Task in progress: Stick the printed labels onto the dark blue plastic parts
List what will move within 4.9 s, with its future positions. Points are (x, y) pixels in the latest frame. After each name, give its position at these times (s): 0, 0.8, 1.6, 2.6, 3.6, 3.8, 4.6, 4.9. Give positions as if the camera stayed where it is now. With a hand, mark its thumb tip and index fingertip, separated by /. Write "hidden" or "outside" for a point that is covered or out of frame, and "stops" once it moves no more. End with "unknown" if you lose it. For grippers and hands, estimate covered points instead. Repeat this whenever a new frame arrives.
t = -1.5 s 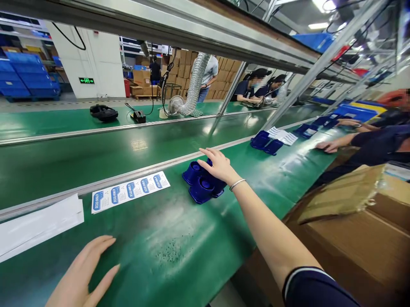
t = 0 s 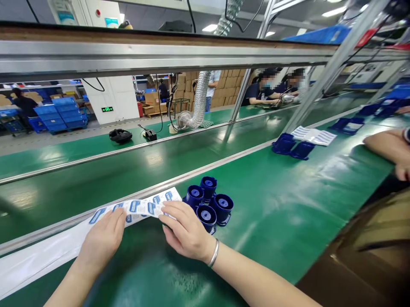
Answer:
strip of printed labels: (136, 210) (163, 302) outside outside (155, 306) (156, 306) (152, 306) (151, 303)
left hand: (117, 226)/(131, 214) outside/(137, 283) outside outside outside outside outside outside
right hand: (168, 226)/(158, 219) (182, 304)/(171, 267) outside outside outside outside (184, 296)/(189, 301) (188, 299)/(195, 304)

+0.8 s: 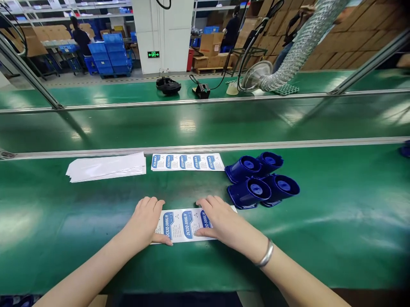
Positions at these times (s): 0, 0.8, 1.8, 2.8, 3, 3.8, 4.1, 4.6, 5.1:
left hand: (171, 248)/(166, 206) (155, 250)/(159, 251) (162, 240)/(159, 249) (152, 230)/(149, 241) (151, 229)/(148, 241) (151, 230)/(148, 238) (152, 230)/(148, 236) (150, 230)/(145, 236) (148, 230)/(144, 234)
right hand: (199, 233)/(197, 208) (198, 246)/(190, 244) (184, 241)/(187, 243) (192, 236)/(199, 243) (193, 233)/(199, 240) (204, 229)/(209, 234) (208, 232)/(215, 238) (220, 232)/(227, 236) (222, 229)/(230, 235)

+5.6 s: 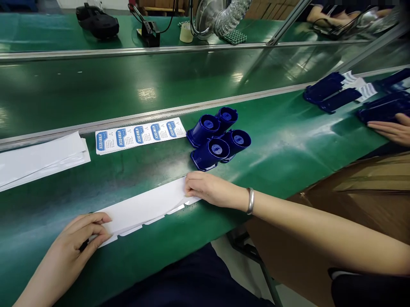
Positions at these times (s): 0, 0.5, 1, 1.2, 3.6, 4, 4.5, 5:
strip of printed labels: (146, 209) (147, 208) (143, 204) (142, 205) (71, 194) stops
dark blue plastic part: (210, 153) (210, 153) (210, 153) (210, 153) (142, 177) (113, 196) (121, 202) (123, 192)
blue and white printed label: hidden hidden hidden hidden (104, 223) (141, 174) (149, 170) (145, 196)
left hand: (104, 236)/(104, 238) (110, 226)/(104, 234) (105, 215)/(100, 224) (105, 211)/(100, 222) unknown
right hand: (185, 195)/(189, 197) (183, 190)/(190, 192) (178, 181)/(189, 188) (176, 180)/(189, 187) (127, 222)/(111, 208) (143, 177)/(154, 171) (146, 170)/(147, 147) (136, 199)/(149, 187)

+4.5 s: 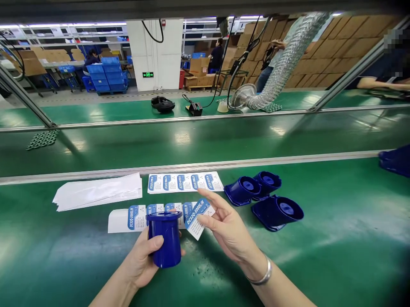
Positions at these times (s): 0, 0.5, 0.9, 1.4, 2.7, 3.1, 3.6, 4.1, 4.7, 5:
dark blue plastic part: (165, 239) (166, 230) (171, 229) stops
blue and white printed label: (199, 217) (195, 241) (192, 239) (191, 237) (192, 236) (192, 236) (192, 236) (191, 233) stops
left hand: (163, 233)/(170, 219) (169, 229)/(167, 210) (169, 229)/(158, 203) (168, 229)/(159, 203) (170, 231)/(161, 204) (170, 230)/(161, 204) (179, 239)/(162, 204) (180, 239)/(158, 203) stops
right hand: (198, 217)/(198, 197) (188, 241)/(197, 233) (185, 239)/(191, 235) (184, 238)/(190, 234) (184, 237)/(190, 233) (184, 235)/(190, 233) (184, 236)/(191, 234) (184, 235)/(190, 229) (185, 235)/(189, 226) (185, 234)/(189, 226)

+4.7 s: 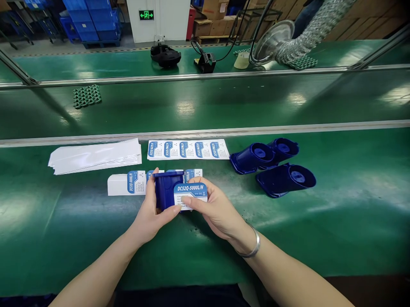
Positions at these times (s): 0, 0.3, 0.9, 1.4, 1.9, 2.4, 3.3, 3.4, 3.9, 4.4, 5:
dark blue plastic part: (169, 190) (169, 191) (169, 190) (170, 189) (166, 191) (166, 191) (166, 197) (169, 198) (179, 200) (183, 202) (182, 213)
blue and white printed label: (190, 195) (190, 195) (191, 194) (191, 195) (185, 196) (181, 200) (166, 203) (168, 202) (176, 200) (179, 203) (173, 218)
left hand: (178, 202)/(157, 168) (179, 203)/(156, 168) (178, 203)/(158, 168) (175, 195)/(161, 169) (178, 203)/(157, 171) (164, 197)/(157, 176) (155, 188)/(173, 184) (158, 184)/(182, 189) (167, 187)/(189, 196) (174, 194)/(181, 188) (173, 192)/(180, 195)
right hand: (183, 198)/(188, 190) (184, 198)/(188, 190) (184, 197)/(188, 189) (183, 198)/(185, 188) (190, 191)/(187, 185) (198, 190)/(209, 205) (202, 182)/(198, 177) (206, 182)/(198, 169) (196, 182)/(183, 172) (195, 184)/(190, 169) (193, 227)/(187, 189)

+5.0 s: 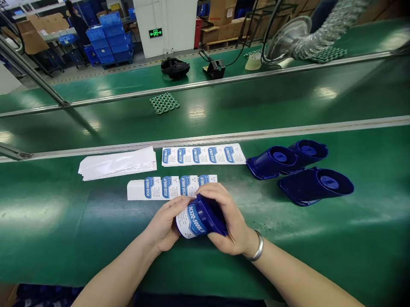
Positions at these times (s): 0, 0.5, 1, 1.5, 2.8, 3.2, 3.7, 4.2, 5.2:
dark blue plastic part: (199, 217) (194, 212) (189, 224) (192, 214) (189, 208) (196, 205) (73, 221) outside hidden
blue and white printed label: (190, 222) (191, 214) (185, 226) (189, 215) (189, 208) (196, 201) (81, 210) hidden hidden
blue and white printed label: (208, 181) (208, 181) (208, 181) (208, 181) (208, 181) (208, 181) (208, 181) (208, 181) (251, 111)
left hand: (189, 197)/(195, 200) (208, 226)/(196, 197) (190, 199)/(194, 206) (208, 229)/(192, 197) (209, 227)/(192, 193) (207, 227)/(192, 186) (79, 218)/(63, 207) (80, 205)/(57, 186) (153, 202)/(144, 178)
right hand: (210, 231)/(202, 193) (212, 216)/(202, 190) (205, 237)/(193, 206) (211, 224)/(200, 194) (209, 201)/(201, 183) (218, 188)/(204, 177) (206, 193)/(197, 188) (188, 184)/(185, 173) (251, 158)/(259, 120)

